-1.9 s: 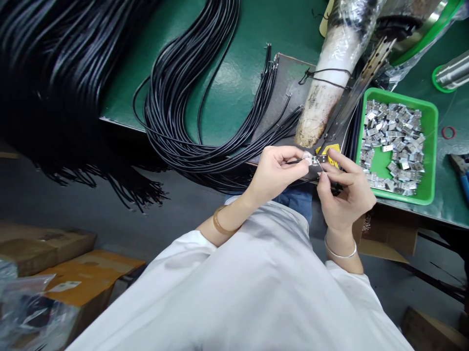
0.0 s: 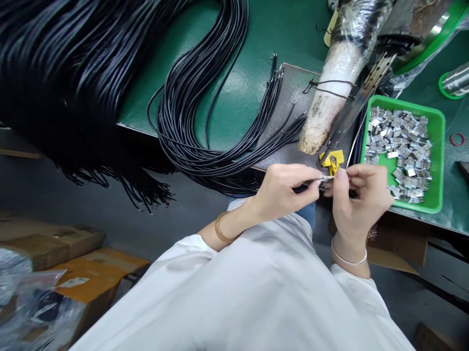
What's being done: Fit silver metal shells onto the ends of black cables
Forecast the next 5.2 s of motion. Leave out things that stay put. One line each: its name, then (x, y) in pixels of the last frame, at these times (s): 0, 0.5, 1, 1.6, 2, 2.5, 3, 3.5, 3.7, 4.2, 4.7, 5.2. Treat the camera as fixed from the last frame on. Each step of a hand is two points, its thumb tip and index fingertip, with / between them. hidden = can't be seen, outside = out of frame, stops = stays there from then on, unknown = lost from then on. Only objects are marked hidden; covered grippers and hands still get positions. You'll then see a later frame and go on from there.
black cable: (306, 181) (292, 178) (294, 179) (294, 166) (294, 167) (296, 174) (290, 199) hidden hidden hidden hidden hidden
silver metal shell: (328, 177) (323, 182) (321, 181) (316, 167) (320, 165) (323, 171) (306, 204) hidden hidden hidden hidden hidden
black cable: hidden hidden hidden hidden hidden hidden hidden (280, 145) (261, 157) (300, 187) (295, 179) (296, 184)
silver metal shell: hidden hidden hidden hidden hidden hidden hidden hidden hidden (375, 185) (319, 174) (319, 174)
thin solder wire: (353, 146) hidden hidden hidden hidden hidden (391, 123) hidden hidden hidden hidden (342, 148)
left hand: (317, 183)/(323, 184) (324, 189)/(314, 191) (324, 190)/(314, 186) (316, 168)/(310, 174) (318, 167)/(314, 172) (316, 174)/(309, 180) (298, 203)/(297, 210) (275, 148)/(279, 147) (262, 154)/(267, 153) (322, 200)/(321, 199) (325, 190)/(316, 184) (328, 194)/(314, 198)
right hand: (332, 176)/(340, 175) (327, 182)/(332, 182) (324, 180)/(326, 181) (322, 176)/(324, 175) (322, 175)/(326, 173) unknown

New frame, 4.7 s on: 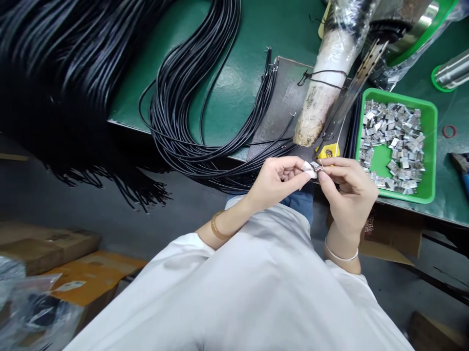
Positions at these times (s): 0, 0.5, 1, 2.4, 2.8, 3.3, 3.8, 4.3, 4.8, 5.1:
black cable: (292, 173) (293, 177) (292, 180) (291, 158) (291, 163) (291, 160) (291, 163) (294, 172) (294, 168) (294, 163)
silver metal shell: (316, 167) (315, 166) (320, 163) (315, 157) (316, 161) (315, 157) (314, 161) (316, 175) (316, 167) (317, 160)
left hand: (322, 182)/(312, 177) (324, 186)/(310, 191) (318, 187)/(322, 184) (317, 158)/(310, 164) (314, 165)/(310, 168) (314, 161)/(313, 164) (312, 163)/(309, 168) (318, 181)/(308, 178) (312, 170)/(311, 174) (311, 164)/(313, 167)
right hand: (320, 173)/(319, 171) (319, 178)/(317, 174) (331, 172)/(328, 168) (318, 171)/(320, 169) (319, 174)/(322, 174) (319, 168)/(319, 168) (318, 172)/(322, 173) (320, 174)/(322, 177) (322, 171)/(324, 172) (320, 167)/(320, 167)

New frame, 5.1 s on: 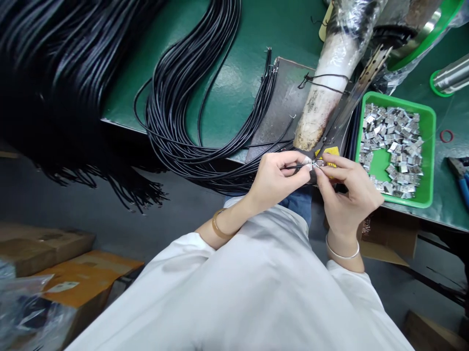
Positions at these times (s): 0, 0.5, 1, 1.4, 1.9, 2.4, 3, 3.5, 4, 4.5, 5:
black cable: (293, 167) (293, 171) (289, 176) (288, 172) (289, 165) (289, 166) (293, 169) (291, 203) hidden hidden hidden
silver metal shell: (316, 164) (318, 170) (316, 179) (315, 171) (313, 164) (312, 162) (320, 165) (305, 210) hidden hidden hidden
yellow spring clip: (329, 155) (329, 155) (329, 155) (329, 155) (329, 155) (329, 155) (329, 155) (329, 155) (325, 162) (344, 166) (334, 166)
black cable: hidden hidden hidden hidden hidden hidden hidden hidden (274, 130) (219, 119) (285, 205)
thin solder wire: hidden hidden hidden hidden hidden hidden hidden hidden (374, 119) (369, 128) (378, 113)
left hand: (310, 168)/(312, 171) (313, 174)/(314, 177) (319, 183)/(303, 191) (311, 170)/(306, 182) (320, 160)/(309, 173) (314, 160)/(305, 175) (316, 164)/(308, 177) (301, 208)/(294, 213) (268, 140)/(271, 141) (214, 103)/(213, 112) (279, 217)/(298, 207)
right hand: (319, 171)/(319, 171) (325, 175)/(329, 176) (320, 178)/(323, 179) (363, 185)/(376, 177) (317, 171)/(321, 171) (316, 169)/(319, 171) (323, 170)/(324, 171) unknown

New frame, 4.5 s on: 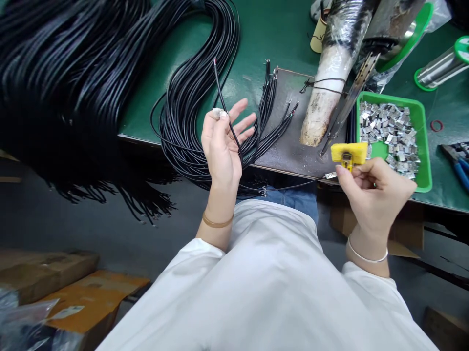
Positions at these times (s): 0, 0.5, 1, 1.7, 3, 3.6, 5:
black cable: (231, 125) (301, 195) (297, 176) (294, 170) (302, 177) (300, 174) (303, 176)
silver metal shell: hidden hidden hidden (392, 159) (323, 170) (316, 169) (321, 168)
thin solder wire: (366, 122) (372, 108) hidden hidden (344, 137) (344, 134) (339, 135)
left hand: (227, 111)/(225, 119) (297, 205)/(312, 195) (316, 177)/(321, 173) (314, 171)/(311, 171) (324, 176)/(320, 178) (326, 178)/(317, 179) (333, 182)/(318, 190)
right hand: (334, 170)/(349, 181) (352, 157)/(360, 155) (395, 142)/(400, 142) (392, 159)/(396, 161) (325, 175)/(333, 181) (322, 174)/(325, 179) (326, 177)/(325, 175)

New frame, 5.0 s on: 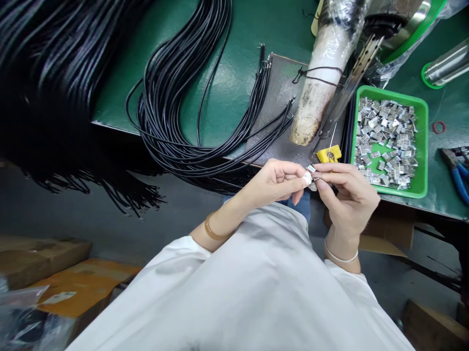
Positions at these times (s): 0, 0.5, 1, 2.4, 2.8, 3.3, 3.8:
black cable: (292, 177) (289, 186) (287, 170) (289, 163) stops
silver metal shell: (311, 170) (308, 167) (311, 169) (315, 158) stops
thin solder wire: (333, 135) (328, 142) (335, 144) (346, 134) hidden hidden hidden
left hand: (322, 186)/(306, 192) (314, 197)/(315, 193) (314, 171)/(306, 173) (309, 162)/(308, 167) (308, 159)/(310, 163) (308, 160)/(309, 164) (307, 160)/(307, 166)
right hand: (317, 179)/(315, 177) (314, 177)/(315, 178) (314, 182)/(316, 182) (317, 174)/(320, 175) (316, 169)/(317, 169) stops

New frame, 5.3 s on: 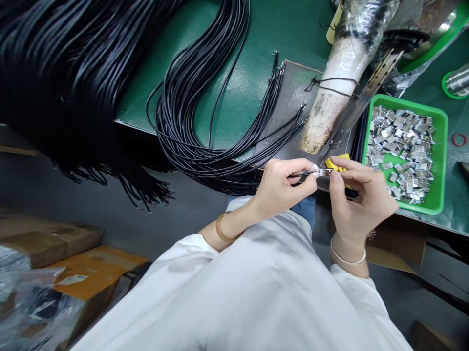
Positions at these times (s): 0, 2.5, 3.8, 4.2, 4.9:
black cable: (299, 175) (290, 203) hidden hidden hidden
silver metal shell: (324, 173) (308, 206) hidden hidden hidden
black cable: hidden hidden (294, 181) (296, 181) (298, 190)
silver metal shell: hidden hidden (379, 181) (320, 176) (319, 181)
left hand: (314, 177)/(317, 179) (300, 206)/(299, 211) (319, 184)/(315, 186) (326, 191)/(315, 189) (324, 205)/(320, 201)

